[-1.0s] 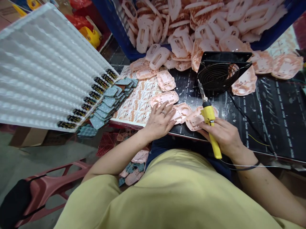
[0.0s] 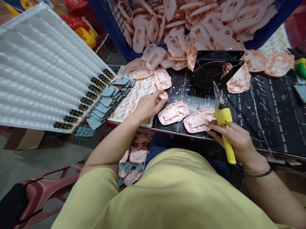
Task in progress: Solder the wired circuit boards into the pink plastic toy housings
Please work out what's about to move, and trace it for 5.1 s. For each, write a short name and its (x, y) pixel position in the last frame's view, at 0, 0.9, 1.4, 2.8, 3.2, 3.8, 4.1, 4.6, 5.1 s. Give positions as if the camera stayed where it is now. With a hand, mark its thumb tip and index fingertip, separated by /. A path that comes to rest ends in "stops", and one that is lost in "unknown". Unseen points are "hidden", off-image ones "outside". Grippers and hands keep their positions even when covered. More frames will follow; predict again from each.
yellow soldering gun: (224, 119) (206, 115) (208, 111) (198, 111) (227, 117) (217, 132) (215, 129) (220, 128) (222, 133)
pink plastic housing: (200, 120) (184, 118) (184, 118) (181, 115) (185, 117) stops
pink plastic housing: (157, 97) (151, 98) (148, 96) stops
left hand: (164, 99)/(164, 93) (152, 102)/(152, 92) (120, 82)/(119, 80) (164, 106)/(160, 107) (178, 115)/(179, 118) (178, 112)/(179, 114) (178, 113)/(179, 115) (178, 113)/(179, 115) (181, 118)/(179, 119)
right hand: (212, 133)/(210, 125) (195, 128)/(191, 120) (198, 123)/(195, 114) (189, 126)/(186, 121) (209, 137)/(210, 123) (219, 141)/(225, 132) (215, 139)/(221, 138) (223, 138)/(227, 136) (225, 143)/(234, 131)

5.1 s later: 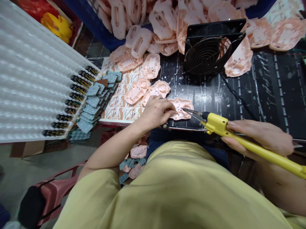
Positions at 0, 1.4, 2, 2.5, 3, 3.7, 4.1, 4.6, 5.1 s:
yellow soldering gun: (219, 125) hidden hidden (206, 106) (169, 76) (183, 83) (219, 95) (207, 102) (214, 100)
pink plastic housing: (156, 92) (156, 92) (156, 92) (156, 92) (156, 92) (171, 90) (178, 91) stops
wired circuit board, brown and teal: hidden hidden hidden (72, 67) (57, 81) (145, 109) hidden hidden hidden
left hand: (175, 112)/(173, 113) (90, 84)/(93, 84) (85, 87)/(85, 86) (34, 50)/(61, 57) (13, 62)/(58, 61) (162, 93)/(164, 95) (168, 90)/(169, 92) (171, 88)/(172, 90) (172, 88)/(172, 90)

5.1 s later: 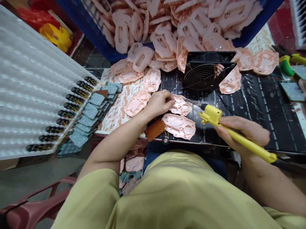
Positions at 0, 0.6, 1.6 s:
right hand: (213, 125)/(218, 125) (212, 128)/(220, 117) (211, 127)/(218, 122)

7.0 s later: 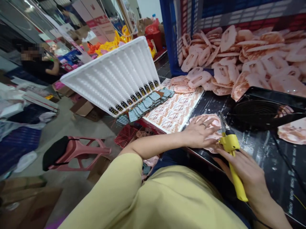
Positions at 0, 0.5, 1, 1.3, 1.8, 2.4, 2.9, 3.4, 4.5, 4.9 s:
yellow soldering gun: (230, 144) (241, 147) (241, 147) (241, 147) (241, 146) (244, 127) (267, 141) (270, 158) (261, 169) (259, 172)
wired circuit board, brown and teal: hidden hidden hidden (148, 74) (147, 79) (203, 135) (220, 144) (216, 153) hidden hidden
left hand: (216, 143)/(220, 128) (151, 95)/(157, 92) (151, 88)/(150, 92) (143, 69)/(144, 76) (139, 67)/(142, 75) (210, 135)/(208, 131) (192, 129)/(191, 132) (208, 141)/(205, 143) (208, 136)/(208, 139) (208, 136)/(207, 138)
right hand: (219, 157)/(217, 149) (230, 152)/(232, 142) (230, 154)/(231, 144) (229, 153)/(228, 144) (229, 154)/(225, 144) (215, 149)/(225, 139) (226, 151)/(244, 150) (224, 161)/(244, 164) unknown

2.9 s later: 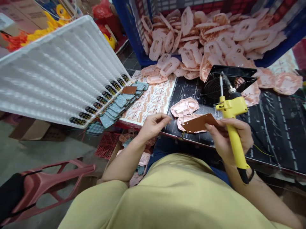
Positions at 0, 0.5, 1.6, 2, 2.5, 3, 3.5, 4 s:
yellow soldering gun: (232, 109) (236, 122) (232, 133) (231, 136) (230, 135) (240, 136) (243, 135) (238, 145)
wired circuit board, brown and teal: (199, 123) (198, 133) hidden hidden hidden hidden hidden hidden
left hand: (173, 117)/(173, 120) (188, 124)/(187, 126) (188, 120)/(189, 122) (189, 120)/(188, 122) (189, 120)/(188, 122) (189, 120)/(188, 123) (189, 119)/(188, 120) (190, 125)/(188, 125)
right hand: (205, 128)/(218, 123) (205, 137)/(220, 134) unknown

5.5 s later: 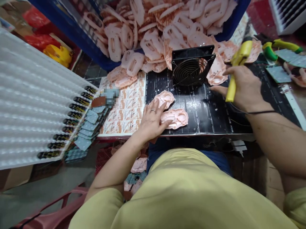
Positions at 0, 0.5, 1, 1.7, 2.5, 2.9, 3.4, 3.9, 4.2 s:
yellow soldering gun: (241, 55) (219, 79) (196, 102) (192, 101) (187, 103) stops
pink plastic housing: (174, 118) (178, 124) (180, 126) stops
pink plastic housing: (163, 101) (168, 106) (161, 109) (166, 109) stops
pink plastic housing: (217, 71) (197, 94) (177, 117) (145, 98) stops
left hand: (170, 121)/(166, 104) (173, 126)/(169, 107) (161, 107)/(166, 90) (117, 92)/(120, 89) (80, 81)/(79, 83) (93, 84)/(92, 84) (92, 85)/(88, 83) (99, 96)/(99, 94) (98, 91)/(97, 91)

